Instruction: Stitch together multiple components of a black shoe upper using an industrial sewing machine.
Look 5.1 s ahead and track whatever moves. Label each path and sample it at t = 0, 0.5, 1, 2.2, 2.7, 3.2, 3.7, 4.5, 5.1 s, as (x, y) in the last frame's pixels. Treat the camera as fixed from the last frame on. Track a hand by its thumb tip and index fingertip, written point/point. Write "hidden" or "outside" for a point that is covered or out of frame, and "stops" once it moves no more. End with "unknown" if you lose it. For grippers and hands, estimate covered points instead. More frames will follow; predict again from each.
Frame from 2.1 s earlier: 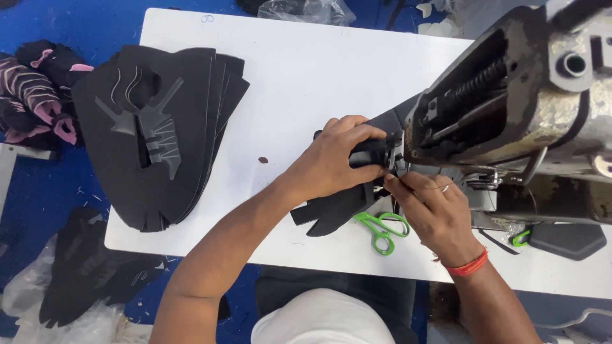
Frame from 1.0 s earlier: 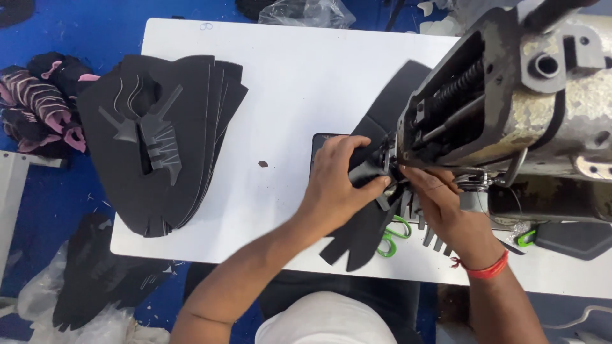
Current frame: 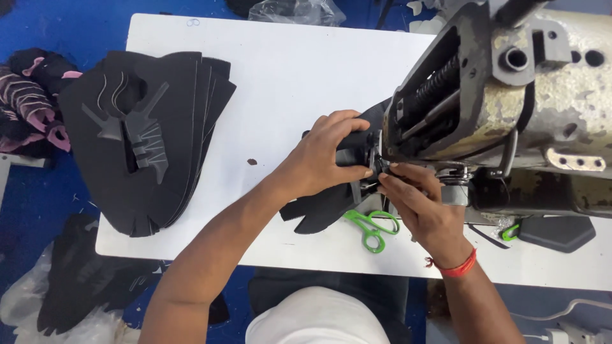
black shoe upper with grey overlays: (359, 167) (355, 167) (357, 160) (360, 175) (362, 165) (365, 159) (362, 154) (363, 157) (356, 165)
left hand: (367, 177)/(366, 128) (367, 183)/(365, 127) (365, 179)/(373, 121) (365, 176)/(383, 115) (358, 168)/(358, 143) (363, 174)/(363, 162) (362, 167)/(357, 154) (355, 156)/(356, 152) (371, 191)/(370, 185)
right hand: (381, 193)/(384, 177) (384, 188)/(386, 171) (384, 182)/(387, 169) (372, 223)/(373, 214) (397, 234)/(402, 210) (414, 216)/(429, 207) (419, 202)/(439, 177) (413, 205)/(429, 188) (469, 183)/(476, 176)

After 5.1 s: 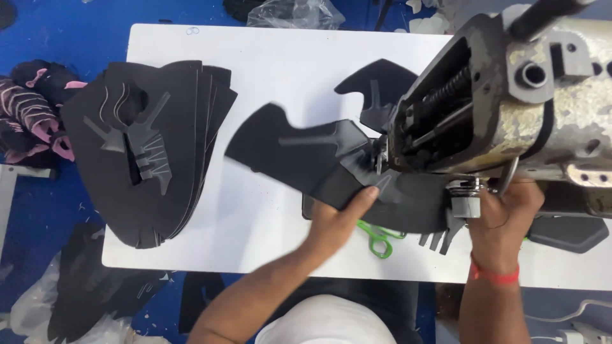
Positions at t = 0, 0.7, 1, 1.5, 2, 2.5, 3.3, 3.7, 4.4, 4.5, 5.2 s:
black shoe upper with grey overlays: (359, 167) (355, 170) (361, 165) (374, 162) (378, 161) (381, 189) (355, 190) (353, 192) (355, 196) stops
left hand: (375, 195)/(374, 188) (380, 192)/(380, 189) (368, 183)/(362, 174) (360, 181)/(361, 160) (359, 178)/(363, 158) (365, 195)/(358, 148) (363, 185)/(360, 150) (361, 188)/(362, 150) (362, 185)/(364, 149) (361, 184)/(364, 149) (366, 187)/(365, 151)
right hand: (476, 183)/(483, 176) (479, 153)/(499, 138) (462, 193)/(469, 178) (441, 223)/(445, 212) (427, 229)/(426, 213) (342, 311)/(333, 295) (377, 195)/(380, 174) (386, 196)/(379, 176) (387, 205)/(377, 184) (388, 206)/(378, 182) (387, 194)/(376, 185)

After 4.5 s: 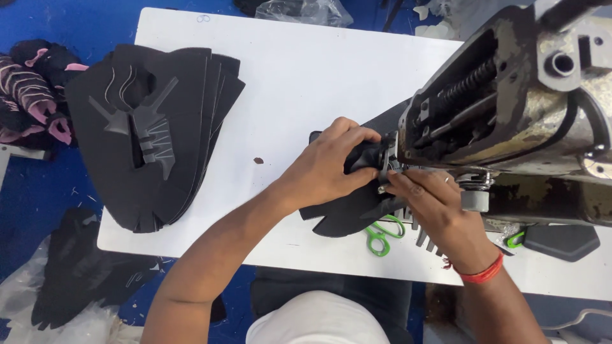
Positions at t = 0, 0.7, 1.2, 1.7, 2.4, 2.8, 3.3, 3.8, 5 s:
left hand: (372, 174)/(376, 139) (377, 176)/(377, 141) (376, 175)/(375, 140) (379, 181)/(372, 141) (378, 185)/(371, 141) (375, 179)/(379, 138) (375, 178)/(380, 136) (374, 179)/(381, 135) (374, 157)/(378, 125)
right hand: (397, 197)/(390, 172) (396, 186)/(387, 176) (403, 195)/(389, 178) (405, 183)/(408, 164) (402, 185)/(405, 167) (414, 185)/(421, 172) (447, 187)/(466, 196) (399, 189)/(404, 173) (351, 248)/(336, 231)

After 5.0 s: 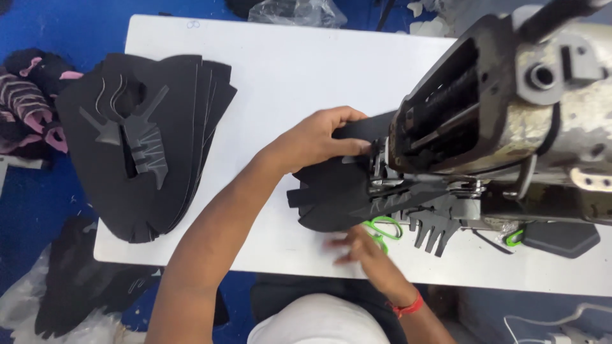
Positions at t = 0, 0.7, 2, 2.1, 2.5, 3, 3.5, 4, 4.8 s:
black shoe upper with grey overlays: (356, 177) (375, 166) (369, 157) (369, 157) (366, 161) (365, 156) (365, 154) (372, 152) (347, 160)
left hand: (366, 157)/(369, 124) (366, 172)/(363, 156) (367, 180)/(367, 153) (366, 180)/(366, 153) (365, 180)/(362, 157) (365, 173)/(363, 151) (361, 178)/(360, 156) (357, 155)/(343, 152) (378, 190)/(376, 193)
right hand: (347, 247)/(333, 231) (410, 218)/(431, 199) (411, 198)/(389, 171) (411, 198)/(388, 171) (416, 190)/(386, 170) (422, 195)/(388, 166) (422, 193)/(387, 166) (430, 213)/(438, 196) (437, 177)/(446, 176)

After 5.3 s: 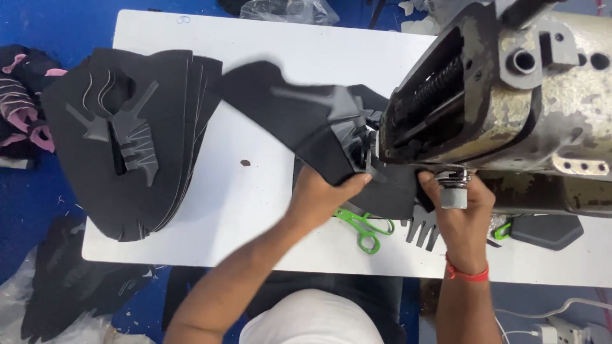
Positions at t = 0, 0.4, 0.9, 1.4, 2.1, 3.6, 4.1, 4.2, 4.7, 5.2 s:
black shoe upper with grey overlays: (344, 148) (368, 142) (371, 145) (374, 148) (378, 147) (347, 122) stops
grey comb-shaped overlay piece: hidden hidden hidden hidden hidden hidden (424, 199) (428, 199) (440, 206) (362, 252)
left hand: (366, 178)/(355, 174) (361, 168)/(360, 134) (369, 174)/(364, 134) (372, 177)/(370, 136) (368, 170)/(375, 122) (330, 226)/(332, 209) (330, 265)/(332, 260) (330, 264)/(332, 259) (351, 247)/(349, 234) (305, 212)/(310, 204)
right hand: (423, 175)/(428, 171) (409, 207)/(409, 196) (400, 217)/(401, 198) (413, 209)/(426, 180) (401, 207)/(419, 178) (448, 191)/(453, 182) (447, 188)/(455, 179) (459, 191)/(464, 182) (472, 202)/(474, 196) (383, 255)/(378, 240)

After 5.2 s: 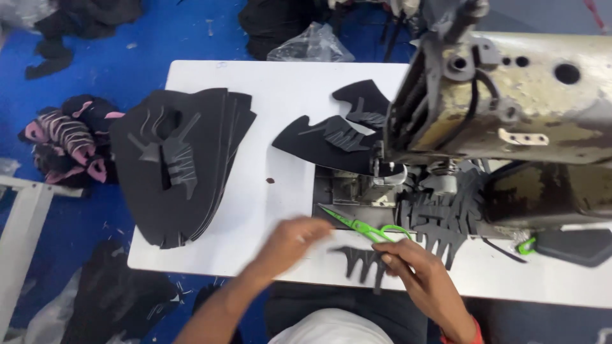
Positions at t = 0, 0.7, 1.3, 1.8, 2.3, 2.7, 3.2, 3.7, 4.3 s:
black shoe upper with printed markings: (166, 167) (166, 171) (244, 244) (399, 265) (381, 262) (382, 252) (385, 251) (387, 251) (392, 255)
grey comb-shaped overlay piece: (365, 262) (358, 284) (415, 303) (417, 332) (365, 275) (367, 265) (368, 264) (374, 265) (381, 268)
left hand: (313, 227)/(318, 221) (152, 187)/(101, 193) (198, 267)/(195, 236) (366, 268)/(377, 224) (376, 251)/(377, 239) (367, 247)/(363, 244) (371, 248)/(359, 244) (373, 248)/(359, 242) (376, 250)/(363, 243)
right hand: (385, 265)/(380, 251) (377, 297)/(372, 281) (452, 310)/(453, 290) (440, 323)/(448, 320) (396, 262)/(391, 249) (428, 251)/(429, 245) (414, 255)/(410, 241) (412, 257)/(407, 243) (430, 256)/(421, 240)

